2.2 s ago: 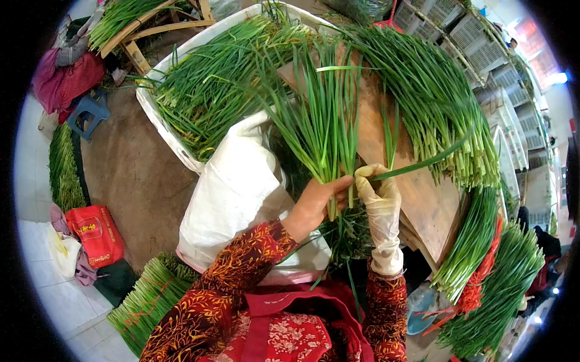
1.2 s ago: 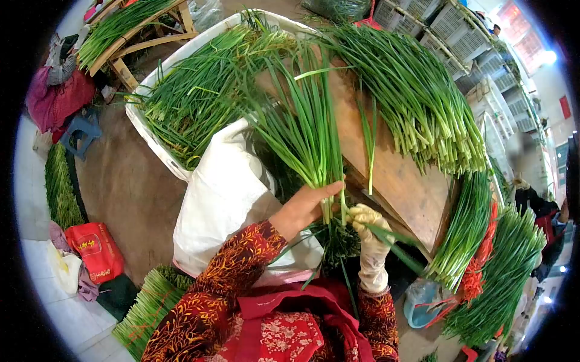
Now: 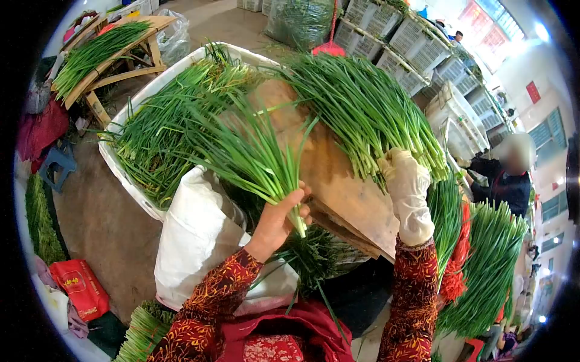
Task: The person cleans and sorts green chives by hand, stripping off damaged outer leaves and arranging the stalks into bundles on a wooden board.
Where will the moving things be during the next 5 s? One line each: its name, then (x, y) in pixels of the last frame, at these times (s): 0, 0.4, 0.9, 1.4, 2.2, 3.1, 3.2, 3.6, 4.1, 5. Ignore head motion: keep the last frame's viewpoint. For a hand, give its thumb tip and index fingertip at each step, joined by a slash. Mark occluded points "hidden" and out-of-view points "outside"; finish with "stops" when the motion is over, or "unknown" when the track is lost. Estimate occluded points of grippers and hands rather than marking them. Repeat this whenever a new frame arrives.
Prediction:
bunch of green chives: (258, 158) (268, 168) (264, 172) (258, 176) (261, 171) (255, 169) (259, 170) (203, 150) (262, 169) (264, 176)
single chive stalk: hidden hidden hidden hidden hidden hidden (332, 151) (325, 161) (317, 173) (311, 179)
left hand: (298, 192)/(301, 185) (310, 203)/(308, 197) (302, 207)/(302, 201) (303, 212)/(304, 204) (295, 208)/(303, 205) (301, 195)/(303, 190) (303, 193)/(306, 188) (258, 163)/(256, 157) (310, 195)/(311, 191) (299, 207)/(304, 204)
right hand: (383, 158)/(394, 160) (317, 221)/(321, 219) (319, 204)/(319, 202) (303, 206)/(307, 196) (319, 230)/(319, 223) (368, 173)/(374, 176) (353, 191)/(352, 192) (337, 224)/(340, 213) (320, 214)/(325, 214) (320, 189)/(313, 189)

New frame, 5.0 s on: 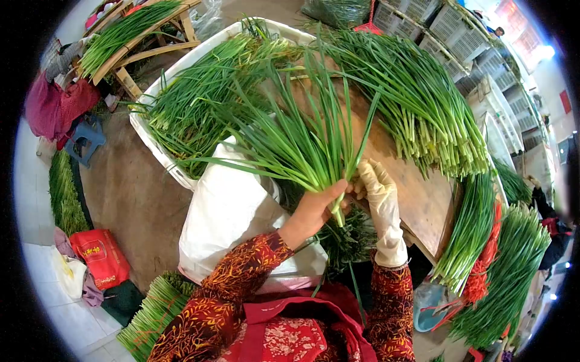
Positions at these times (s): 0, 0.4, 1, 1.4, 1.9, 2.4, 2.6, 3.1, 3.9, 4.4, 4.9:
bunch of green chives: (306, 147) (306, 144) (263, 126) (309, 136) (312, 134) (311, 136) (311, 136) (310, 135) (309, 142) stops
left hand: (340, 182)/(346, 180) (338, 182)/(349, 182) (322, 148)/(328, 143) (362, 173)/(363, 168) (365, 172)/(366, 165) (364, 174)/(364, 168) (363, 175)/(363, 169) (363, 174)/(363, 168) (348, 177)/(355, 170) (345, 182)/(349, 177) (347, 184)/(352, 175)
right hand: (364, 165)/(356, 165) (359, 181)/(361, 175) (437, 145)/(443, 140) (428, 146)/(434, 148) (424, 141)/(430, 141) (419, 148)/(426, 146) (421, 145)/(428, 146) (413, 145)/(424, 145) (368, 200)/(364, 190) (383, 179)/(380, 178) (368, 180)/(371, 177)

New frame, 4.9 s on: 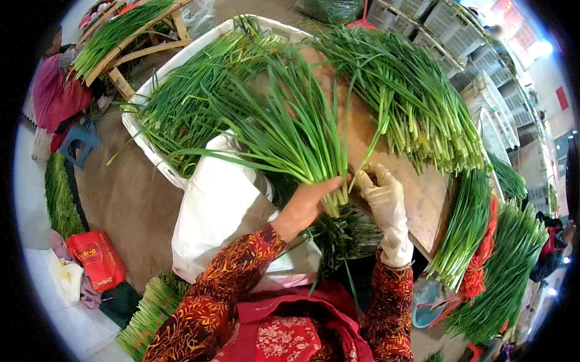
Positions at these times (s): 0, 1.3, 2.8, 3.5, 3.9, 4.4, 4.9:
bunch of green chives: (297, 140) (292, 145) (291, 125) (305, 142) (310, 145) (321, 179) (330, 207)
left hand: (338, 180)/(344, 170) (334, 186)/(339, 180) (330, 159)/(331, 149) (341, 184)/(348, 176) (351, 188)/(357, 175) (386, 233)/(388, 216) (392, 288)/(401, 257)
right hand: (360, 176)/(363, 173) (349, 180)/(351, 180) (339, 180)/(335, 182) (346, 203)/(349, 198) (382, 218)/(373, 206) (411, 213)/(392, 196) (371, 314)/(369, 287)

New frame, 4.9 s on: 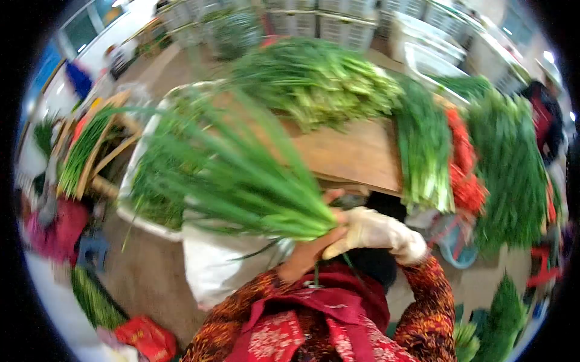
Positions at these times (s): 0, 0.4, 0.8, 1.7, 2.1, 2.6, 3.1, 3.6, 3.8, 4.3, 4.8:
bunch of green chives: (249, 190) (296, 226) (406, 145) (436, 159) hidden hidden hidden hidden hidden hidden hidden
single chive stalk: hidden hidden hidden (473, 150) (470, 75) (448, 173) hidden hidden hidden hidden hidden
left hand: (345, 232)/(340, 202) (330, 308)/(382, 230) (413, 122)/(424, 97) (451, 157)/(453, 149) (468, 81)/(466, 93) (452, 160)/(453, 171) (337, 164)/(345, 157) (265, 152)/(275, 147) (249, 146)/(263, 142) (228, 141)/(240, 137) (251, 140)/(263, 141)
right hand: (333, 261)/(331, 242) (354, 304)/(353, 309) (414, 255)/(412, 265) (436, 185)/(426, 196) (443, 242)/(432, 250) (428, 243)/(417, 248) (350, 173)/(344, 179) (291, 132)/(299, 129) (263, 172)/(271, 168) (279, 200)/(282, 195) (290, 134)/(300, 128)

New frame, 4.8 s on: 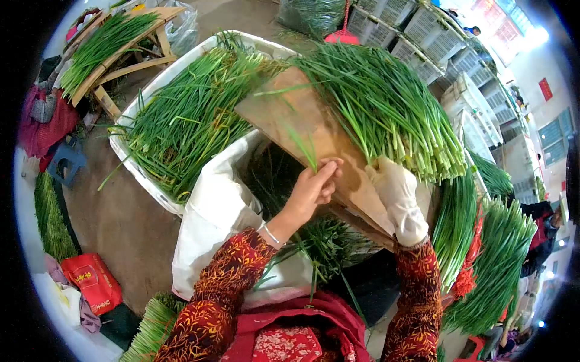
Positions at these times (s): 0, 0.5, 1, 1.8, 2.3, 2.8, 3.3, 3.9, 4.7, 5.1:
small bunch of green chives: (304, 149) (325, 149) (293, 137) (321, 128) (252, 124) (307, 152) (298, 141) (256, 128) (288, 143) (291, 146)
left hand: (333, 161)/(340, 165) (342, 176)/(338, 180) (314, 155)/(312, 160) (321, 170)/(330, 169) (268, 135)/(281, 139) (335, 175)/(342, 171) (331, 174)/(329, 175) (269, 131)/(273, 140) (305, 165)/(317, 165) (315, 170)/(320, 170)
right hand: (368, 170)/(378, 169) (340, 186)/(343, 187) (306, 278)/(307, 270) (334, 169)/(336, 170) (329, 222)/(330, 212) (351, 189)/(358, 193) (326, 185)/(337, 176) (298, 291)/(295, 283) (326, 202)/(326, 205) (347, 177)/(352, 176)

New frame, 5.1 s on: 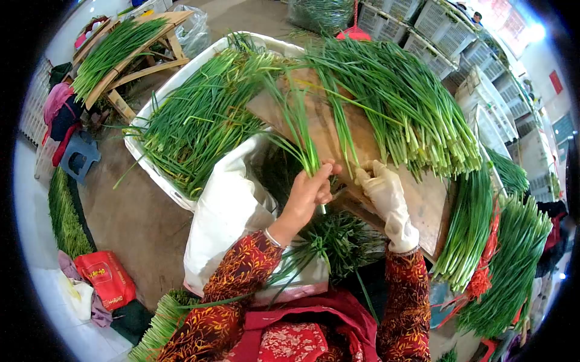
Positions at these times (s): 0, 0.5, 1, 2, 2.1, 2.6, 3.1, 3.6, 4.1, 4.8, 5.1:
small bunch of green chives: (301, 140) (304, 139) (315, 142) (319, 140) (319, 140) (300, 134) (311, 141) (310, 137) (312, 135) (321, 141) (324, 138)
left hand: (326, 164)/(332, 164) (327, 165)/(333, 166) (328, 165)/(338, 167) (338, 169)/(337, 172) (337, 167)/(337, 171) (320, 154)/(319, 158) (335, 169)/(336, 169) (330, 166)/(335, 169) (334, 164)/(339, 163) (345, 175)/(348, 170) (339, 170)/(345, 167)
right hand: (359, 171)/(364, 171) (354, 164)/(366, 165) (363, 177)/(369, 171) (348, 188)/(342, 194) (348, 188)/(343, 195) (344, 246)/(349, 247) (355, 193)/(353, 193) (342, 242)/(342, 238) (385, 166)/(393, 156) (356, 201)/(353, 209) (357, 194)/(360, 190)

